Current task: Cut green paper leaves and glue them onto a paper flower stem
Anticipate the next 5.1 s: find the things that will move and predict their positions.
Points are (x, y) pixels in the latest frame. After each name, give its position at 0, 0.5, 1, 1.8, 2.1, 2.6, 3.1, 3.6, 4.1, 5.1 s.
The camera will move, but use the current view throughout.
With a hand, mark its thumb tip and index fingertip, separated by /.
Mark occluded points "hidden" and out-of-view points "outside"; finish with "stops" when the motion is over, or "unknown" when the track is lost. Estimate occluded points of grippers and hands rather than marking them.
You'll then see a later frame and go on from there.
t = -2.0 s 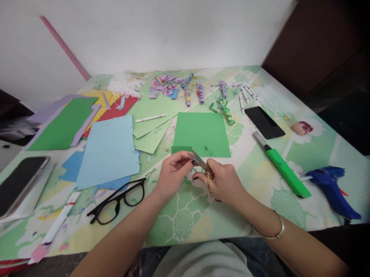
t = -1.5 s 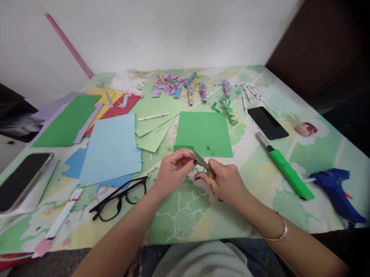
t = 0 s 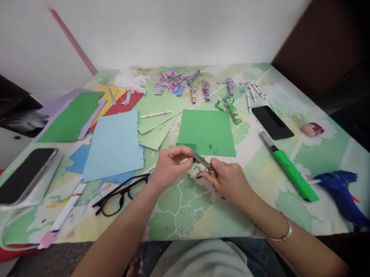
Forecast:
gold-handled scissors: (211, 168) (211, 169) (211, 169) (211, 168) (212, 168) (220, 161) (229, 186) (217, 186) (221, 186) (221, 186)
small green paper leaf cutout: (197, 159) (196, 160) (196, 159) (195, 158) (195, 158) (194, 155) (196, 156) (207, 157) (220, 154) (220, 154)
left hand: (194, 160)/(197, 158) (194, 159)/(197, 157) (193, 159)/(195, 156) (194, 157)/(195, 156) (194, 157)/(195, 155) (193, 152)/(193, 152) (194, 153)/(195, 154) (205, 155)/(205, 154) (221, 152)/(218, 151) (220, 155)/(217, 153)
right hand: (199, 172)/(212, 173) (198, 172)/(213, 173) (198, 172)/(213, 172) (197, 174)/(213, 172) (197, 173)/(214, 171) (207, 166)/(220, 169) (246, 197)/(222, 185) (229, 190)/(221, 190) (221, 156)/(222, 155) (221, 152)/(221, 155)

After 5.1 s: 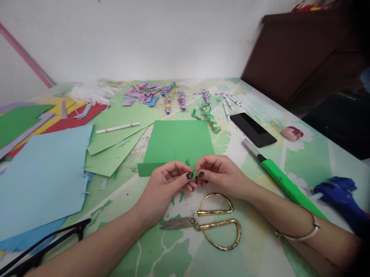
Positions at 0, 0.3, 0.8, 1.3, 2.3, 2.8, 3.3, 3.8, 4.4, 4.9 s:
right hand: (195, 172)/(197, 175) (195, 173)/(197, 176) (197, 175)/(199, 177) (204, 172)/(204, 173) (198, 183)/(196, 183) (198, 184)/(200, 182) (199, 183)/(201, 183) (198, 182)/(199, 182) stops

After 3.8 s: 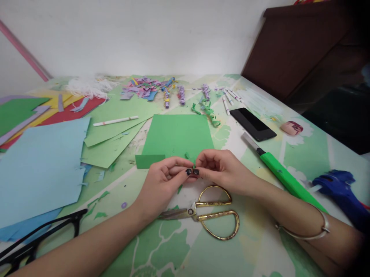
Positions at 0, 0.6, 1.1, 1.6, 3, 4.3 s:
right hand: (197, 173)/(198, 173) (197, 172)/(198, 173) (196, 171)/(197, 172) (194, 170)/(198, 175) (196, 166)/(199, 170) (249, 129)/(249, 136)

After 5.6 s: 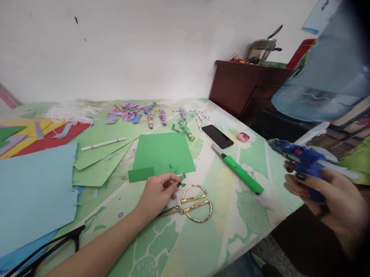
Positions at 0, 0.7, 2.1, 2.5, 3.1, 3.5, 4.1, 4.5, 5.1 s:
blue hot glue gun: (266, 176) (215, 176) (214, 177) (215, 177) (214, 177) (215, 177) (214, 177) (211, 175) (214, 178)

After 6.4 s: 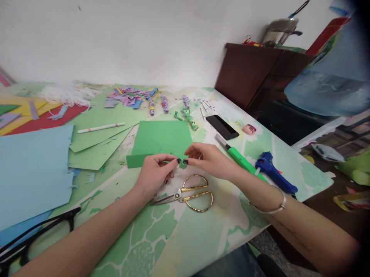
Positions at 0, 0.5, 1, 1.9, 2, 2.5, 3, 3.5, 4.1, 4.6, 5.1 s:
right hand: (187, 162)/(186, 159) (189, 158)/(190, 159) (186, 163)/(186, 165) (189, 164)/(187, 166) (189, 164)/(187, 166) (189, 164)/(187, 167) (189, 164)/(187, 167) (188, 164)/(188, 167) (190, 166)/(187, 166) (188, 169)/(187, 164) (188, 169)/(188, 163)

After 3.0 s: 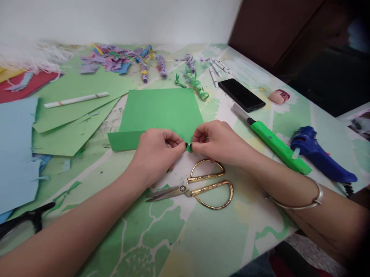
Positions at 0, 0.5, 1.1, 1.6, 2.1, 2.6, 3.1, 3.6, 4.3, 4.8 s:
left hand: (185, 148)/(186, 151) (184, 140)/(183, 150) (189, 150)/(184, 147) (190, 146)/(187, 148) (190, 146)/(189, 144) (186, 152)/(187, 149) (190, 148)/(187, 141) (190, 147)/(184, 141) (187, 146)/(175, 141) (187, 144)/(177, 138)
right hand: (197, 146)/(194, 149) (196, 146)/(196, 150) (200, 148)/(195, 148) (197, 152)/(195, 146) (196, 152)/(196, 144) (198, 153)/(195, 147) (195, 146)/(195, 140) (195, 148)/(195, 141) (194, 147)/(193, 141) (194, 143)/(193, 139)

